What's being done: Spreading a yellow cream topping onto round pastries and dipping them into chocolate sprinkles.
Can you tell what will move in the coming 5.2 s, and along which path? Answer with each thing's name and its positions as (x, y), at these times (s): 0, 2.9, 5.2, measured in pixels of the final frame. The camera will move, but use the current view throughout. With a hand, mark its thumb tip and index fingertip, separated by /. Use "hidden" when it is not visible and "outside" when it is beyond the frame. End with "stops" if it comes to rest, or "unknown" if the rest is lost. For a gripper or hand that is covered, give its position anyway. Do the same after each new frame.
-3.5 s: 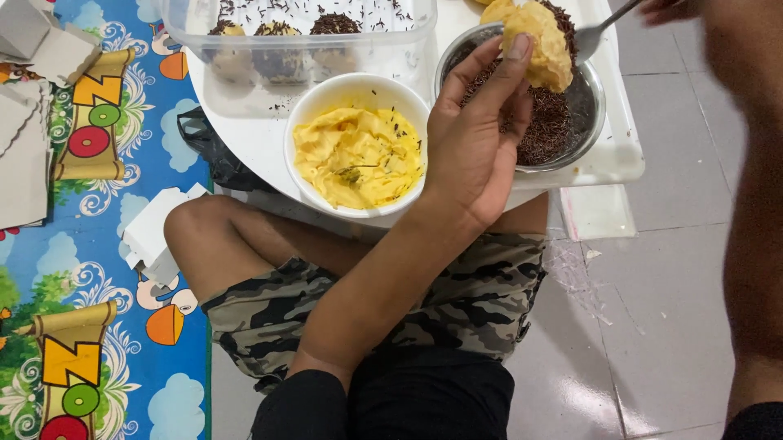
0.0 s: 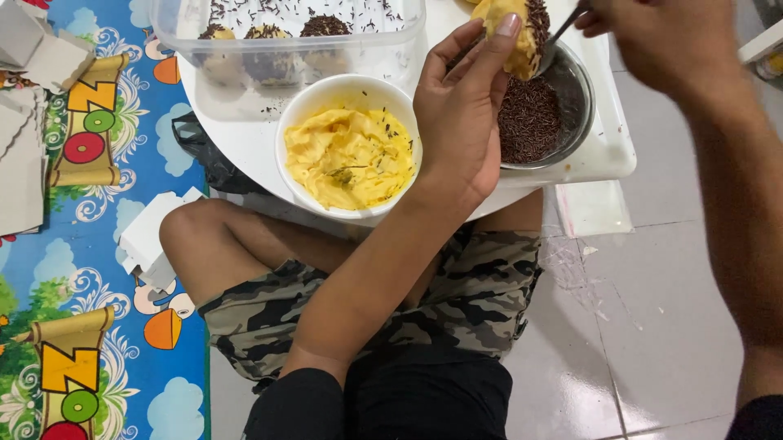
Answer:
metal fork: (562, 31) hidden (559, 62)
left hand: (507, 31)/(480, 24) (506, 29)/(488, 28) (488, 31)/(474, 24)

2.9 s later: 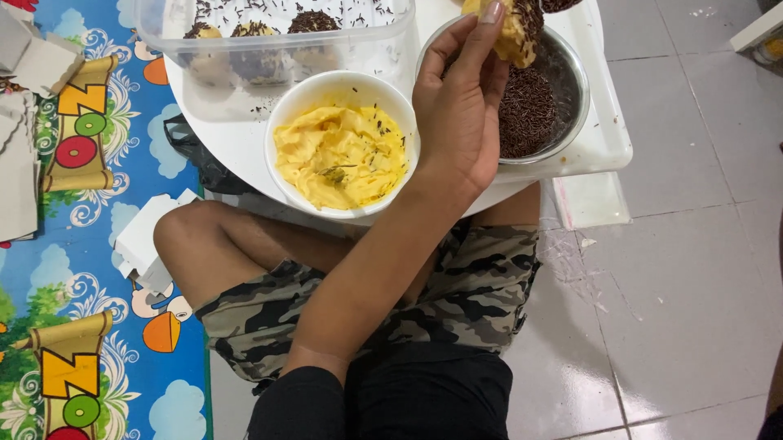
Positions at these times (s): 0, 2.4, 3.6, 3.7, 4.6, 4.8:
round pastry with chocolate sprinkles: (514, 27) (496, 26) (500, 30) (503, 30) (533, 33) (543, 37)
metal fork: hidden (545, 55) (528, 85) stops
left hand: (491, 22)/(474, 21) (472, 25)/(459, 17) (471, 32)/(460, 24) (471, 30)/(463, 23) (481, 44)/(494, 40) (490, 52)/(503, 43)

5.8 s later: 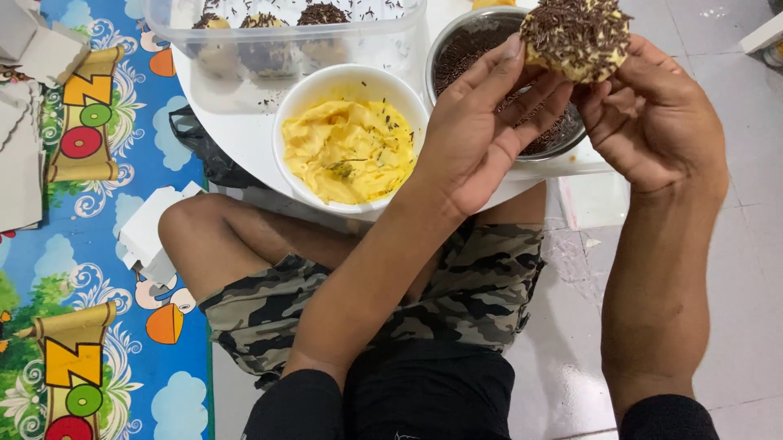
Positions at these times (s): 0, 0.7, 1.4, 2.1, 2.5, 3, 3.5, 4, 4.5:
round pastry with chocolate sprinkles: (576, 37) (586, 30) (606, 23) (604, 38) (587, 49) (581, 53) (555, 82) (566, 72) (563, 76)
left hand: (519, 55)/(533, 40) (533, 55)/(543, 42) (544, 60)/(561, 52) (551, 143)/(537, 124) (528, 299)/(544, 241) (196, 201)/(216, 194) (156, 128)/(159, 124) (181, 140)/(187, 139) (188, 139)/(191, 137)
right hand: (607, 59)/(599, 36) (578, 88)/(609, 29) (599, 52)/(621, 21) (578, 68)/(633, 17) (558, 81)/(616, 25) (556, 83)/(612, 30) (539, 106)/(569, 39) (549, 94)/(585, 24) (542, 103)/(574, 31)

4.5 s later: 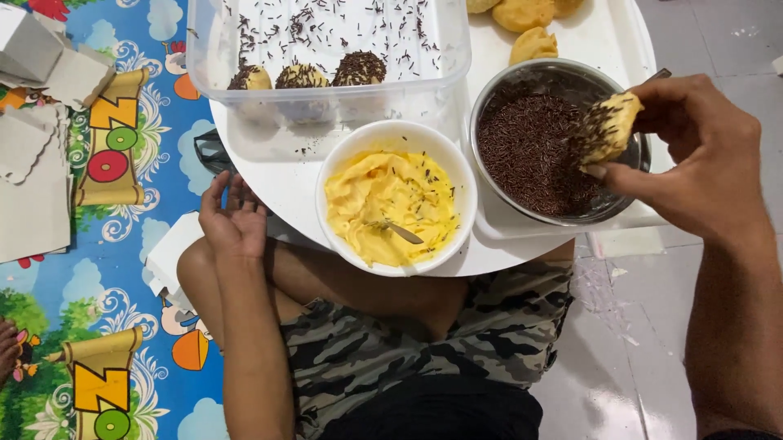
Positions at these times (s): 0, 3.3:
round pastry with chocolate sprinkles: (608, 128) (412, 76)
right hand: (593, 167)/(632, 99) (730, 360)/(720, 349)

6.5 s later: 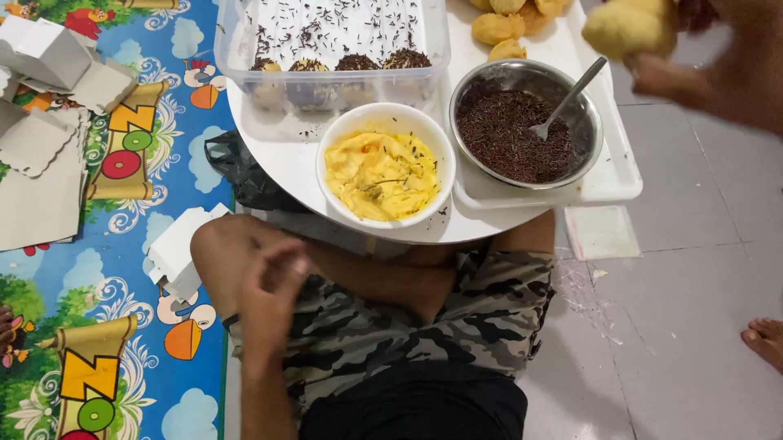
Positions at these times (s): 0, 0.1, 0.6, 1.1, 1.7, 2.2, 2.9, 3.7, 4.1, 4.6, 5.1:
plain round yellow pastry: (629, 29) (643, 82) (487, 309) (393, 292) (358, 285) (356, 285) (349, 275) (337, 271) (329, 265) (302, 263) (314, 263)
metal spoon: (387, 178) (387, 178) (387, 178) (387, 178) (375, 199) (391, 190) (424, 156) (453, 177) (452, 186) (430, 186) (439, 164)
white bowl of yellow cream: (385, 166) (385, 166) (385, 166) (385, 166) (385, 166) (385, 166) (385, 166) (385, 166) (391, 169) (370, 169) (369, 172)
left hand: (304, 263)/(300, 244) (341, 289)/(343, 268) (457, 357)/(448, 282) (389, 327)/(384, 262) (349, 316)/(356, 257) (344, 319)/(353, 254) (340, 318)/(340, 241) (325, 310)/(338, 234) (314, 306)/(328, 227) (282, 304)/(300, 228) (300, 302)/(310, 226)
right hand: (631, 60)/(673, 17) (653, 109)/(677, 46) (516, 320)/(482, 289) (447, 293)/(434, 271) (378, 199)/(372, 190) (400, 191)/(393, 183) (438, 138)/(423, 147) (469, 158)/(459, 153) (466, 171)/(457, 173) (441, 170)/(444, 181) (464, 143)/(457, 149)

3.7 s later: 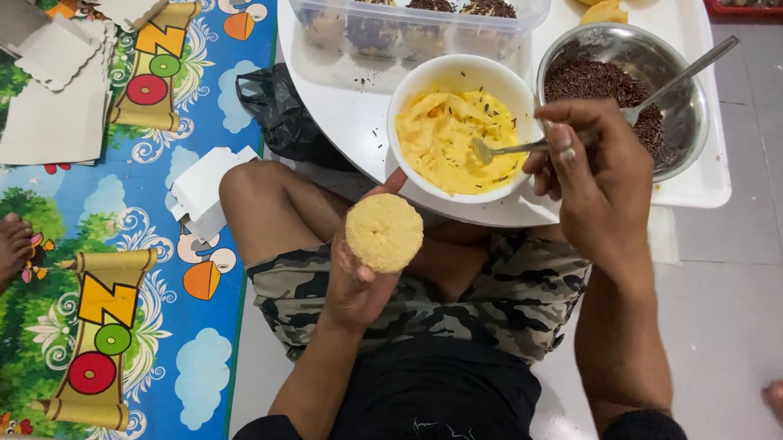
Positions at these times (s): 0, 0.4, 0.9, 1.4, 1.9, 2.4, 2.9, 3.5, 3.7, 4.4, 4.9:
plain round yellow pastry: (384, 232) (374, 225) (345, 218) (357, 220) (371, 216) (370, 218) (371, 219) (369, 218) (367, 219) (370, 219) (365, 215)
metal spoon: (529, 147) (527, 157) (502, 153) (519, 129) (473, 138) (457, 137) (462, 128) (448, 154) (458, 125) (461, 141) (506, 129)
white bowl of yellow cream: (465, 128) (460, 126) (438, 123) stops
left hand: (371, 273)/(386, 192) (358, 267)/(374, 184) (323, 259)/(343, 180) (342, 260)/(354, 179) (370, 255)/(358, 180) (367, 261)/(360, 184) (363, 260)/(362, 185) (363, 257)/(357, 184) (360, 260)/(360, 182) (364, 259)/(362, 184) (364, 254)/(357, 180)
right hand: (557, 126)/(544, 118) (552, 140)/(535, 142) (522, 135)/(520, 149) (561, 106)/(546, 113) (499, 116)/(488, 129) (482, 105)/(465, 119) (477, 99)/(468, 113) (474, 120)/(456, 138) (476, 91)/(465, 113) (502, 101)/(477, 123) (584, 82)/(547, 107)

